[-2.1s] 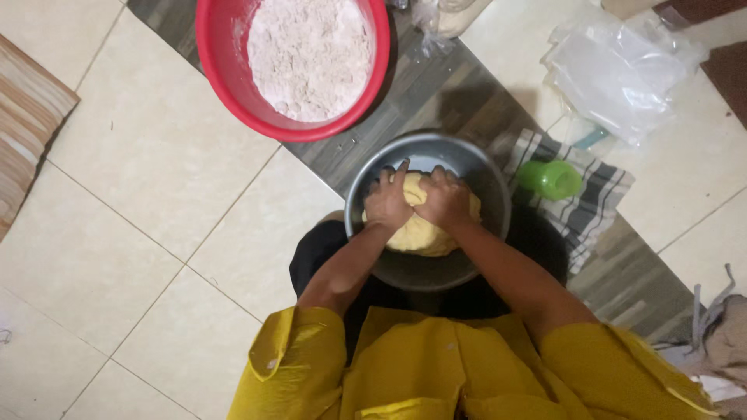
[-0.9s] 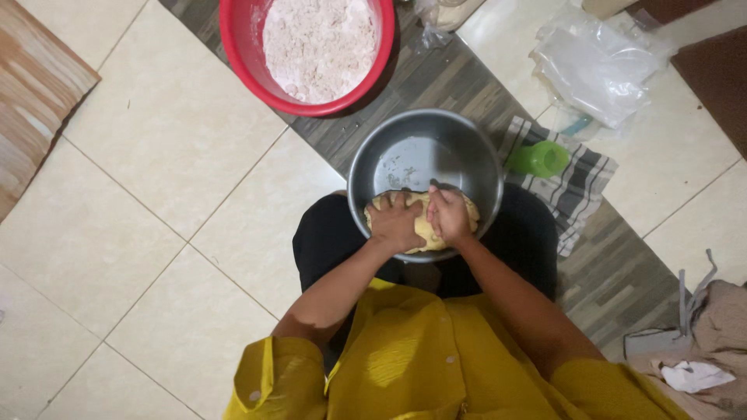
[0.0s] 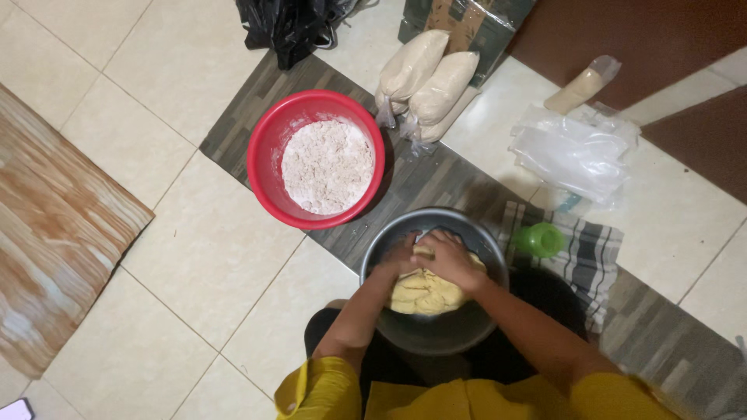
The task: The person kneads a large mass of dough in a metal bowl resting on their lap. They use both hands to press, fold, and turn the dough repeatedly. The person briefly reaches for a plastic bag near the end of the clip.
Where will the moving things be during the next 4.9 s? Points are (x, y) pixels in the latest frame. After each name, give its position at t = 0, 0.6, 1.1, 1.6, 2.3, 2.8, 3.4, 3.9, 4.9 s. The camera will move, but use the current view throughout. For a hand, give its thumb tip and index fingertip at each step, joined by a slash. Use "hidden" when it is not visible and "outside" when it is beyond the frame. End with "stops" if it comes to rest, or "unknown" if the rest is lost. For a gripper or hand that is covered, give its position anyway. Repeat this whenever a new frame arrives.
yellow dough: (430, 283) (434, 283) (432, 288) (440, 257) (439, 260) (451, 270) (443, 254) (433, 245) (461, 281)
left hand: (429, 261)/(418, 229) (427, 268)/(409, 244) (418, 311)/(434, 270) (428, 290)/(423, 298) (435, 282)/(434, 292) (424, 262)/(418, 265) (432, 264)/(435, 270) (429, 242)/(431, 248) (446, 293)/(450, 271)
right hand: (414, 263)/(421, 243) (429, 265)/(433, 241) (443, 318)/(440, 276) (458, 288)/(461, 283) (467, 280)/(470, 282) (479, 298)/(481, 299) (452, 257)/(455, 256) (442, 289)/(443, 286) (467, 275)/(474, 267)

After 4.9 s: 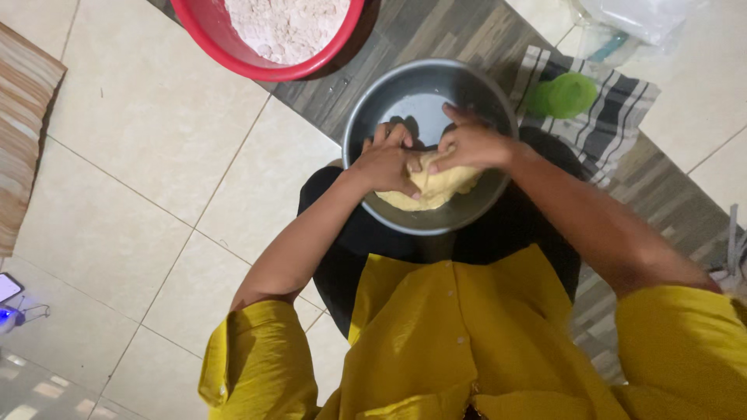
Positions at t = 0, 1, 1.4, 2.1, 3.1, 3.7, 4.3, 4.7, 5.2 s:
yellow dough: (428, 180) (409, 152) (428, 146) (405, 119) (428, 165) (417, 149) (439, 157) (426, 140) (431, 159)
metal bowl: (430, 147) (430, 147) (430, 147) (430, 147) (433, 161) (434, 151) (437, 139) (432, 120) (439, 127)
left hand: (411, 200)/(414, 170) (388, 124)/(385, 106) (399, 165)/(381, 155) (445, 140)/(413, 100) (418, 23)/(445, 49) (401, 14)/(441, 53) (421, 12)/(450, 48) (433, 22)/(448, 41) (422, 20)/(444, 26)
right hand: (435, 171)/(444, 158) (414, 133)/(408, 119) (392, 153)/(368, 145) (440, 86)/(430, 86) (413, 147)/(434, 119) (377, 154)/(367, 115) (460, 135)/(486, 119) (415, 105)/(418, 80) (395, 170)/(388, 158)

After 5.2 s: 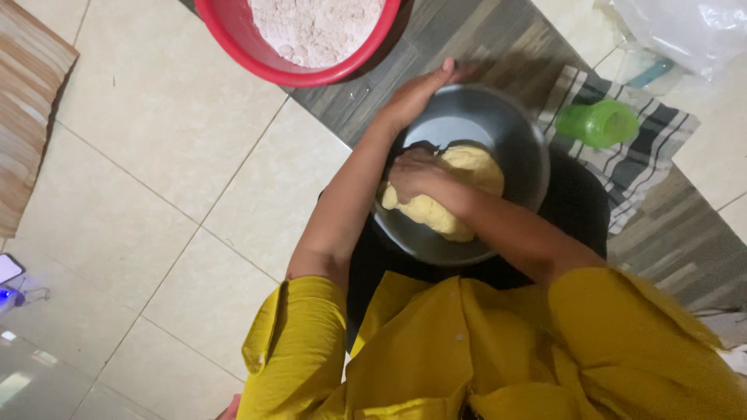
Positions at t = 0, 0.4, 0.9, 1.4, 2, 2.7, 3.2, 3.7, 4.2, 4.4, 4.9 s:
yellow dough: (447, 191) (463, 196) (454, 174) (437, 189) (434, 221) (435, 199) (434, 201) (449, 183) (448, 151) (442, 159) (434, 151)
metal bowl: (460, 174) (443, 182) stops
left hand: (449, 63)/(471, 63) (466, 160)/(456, 157) (452, 175)/(444, 157) (446, 132)/(438, 120) (424, 242)/(448, 179) (426, 186)/(436, 151) (423, 191)/(431, 151) (432, 204)/(451, 162) (442, 185)/(440, 193) (435, 187)/(436, 198) (432, 192)/(431, 203)
right hand: (410, 200)/(403, 186) (474, 204)/(460, 177) (451, 151)/(454, 153) (461, 134)/(466, 134) (443, 214)/(453, 186) (431, 181)/(444, 157) (430, 181)/(439, 160) (457, 220)/(459, 196) (447, 186)/(462, 181) (438, 195)/(447, 190) (444, 201)/(450, 199)

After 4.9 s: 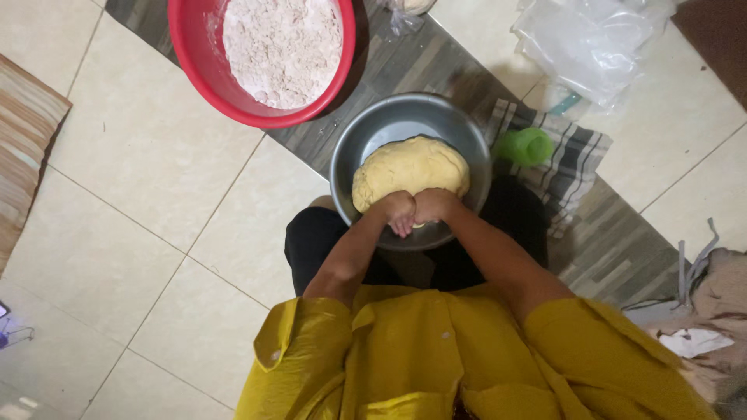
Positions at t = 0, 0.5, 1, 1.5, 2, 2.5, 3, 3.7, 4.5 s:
yellow dough: (411, 176) (414, 181) (407, 194) (425, 173) (409, 175) (420, 189) (404, 185) (407, 159) (411, 175)
left hand: (412, 214)/(412, 224) (380, 211)/(375, 210) (380, 204)/(378, 206) (405, 208)/(407, 214) (403, 219)/(400, 220) (404, 206)/(407, 215) (387, 163)/(386, 169) (393, 206)/(390, 209) (419, 173)/(416, 179)
right hand: (422, 221)/(428, 219) (456, 196)/(457, 198) (447, 197)/(449, 195) (416, 209)/(418, 207) (412, 213)/(419, 207) (424, 179)/(424, 179) (431, 215)/(434, 214) (430, 195)/(434, 196) (399, 218)/(409, 214)

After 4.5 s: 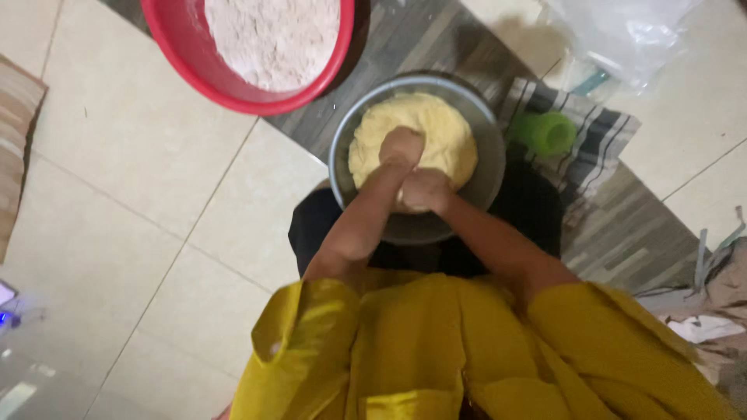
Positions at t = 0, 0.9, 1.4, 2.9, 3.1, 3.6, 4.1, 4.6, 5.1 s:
yellow dough: (413, 148) (407, 187) (408, 166) (410, 150) (415, 155) (402, 159) (406, 166) (400, 144) (417, 144)
left hand: (422, 146)/(419, 153) (412, 127)/(409, 142) (403, 140)/(399, 150) (412, 191)/(409, 197) (416, 189)/(415, 202) (413, 156)/(416, 173) (406, 159)/(405, 162) (374, 119)/(379, 130) (403, 147)/(394, 113)
right hand: (404, 195)/(414, 190) (433, 167)/(439, 166) (409, 174)/(411, 173) (450, 171)/(452, 171) (452, 178)/(451, 177) (433, 160)/(437, 156) (418, 133)/(420, 131) (410, 118)/(412, 112) (385, 111)/(411, 87)

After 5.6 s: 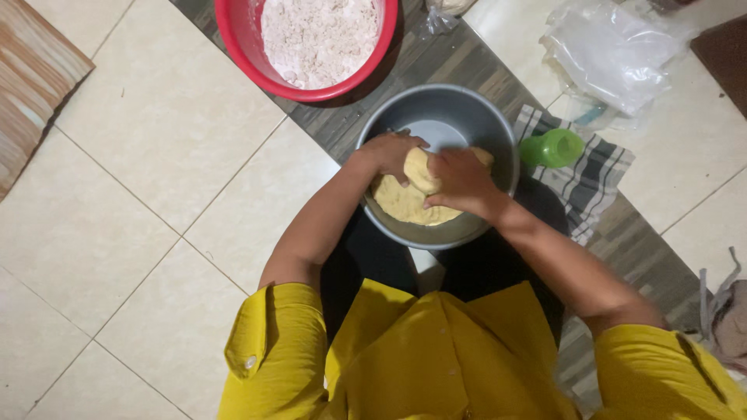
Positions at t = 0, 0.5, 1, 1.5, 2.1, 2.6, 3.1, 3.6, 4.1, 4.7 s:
yellow dough: (426, 186) (429, 172) (457, 139) (444, 166) (429, 179) (430, 174) (426, 160) (429, 168) (432, 162) (426, 169)
left hand: (403, 183)/(430, 134) (414, 179)/(427, 153) (432, 164)/(453, 135) (427, 223)/(424, 232) (426, 219)/(425, 233) (408, 225)/(400, 223) (404, 188)/(398, 191) (400, 153)/(399, 162) (402, 158)/(401, 160) (433, 121)/(435, 134)
right hand: (430, 201)/(434, 168) (461, 183)/(459, 160) (479, 163)/(489, 151) (428, 231)/(439, 227) (431, 227)/(439, 226) (440, 226)/(453, 232) (459, 180)/(463, 182) (458, 175)/(460, 176) (456, 134)/(456, 130) (444, 160)/(447, 168)

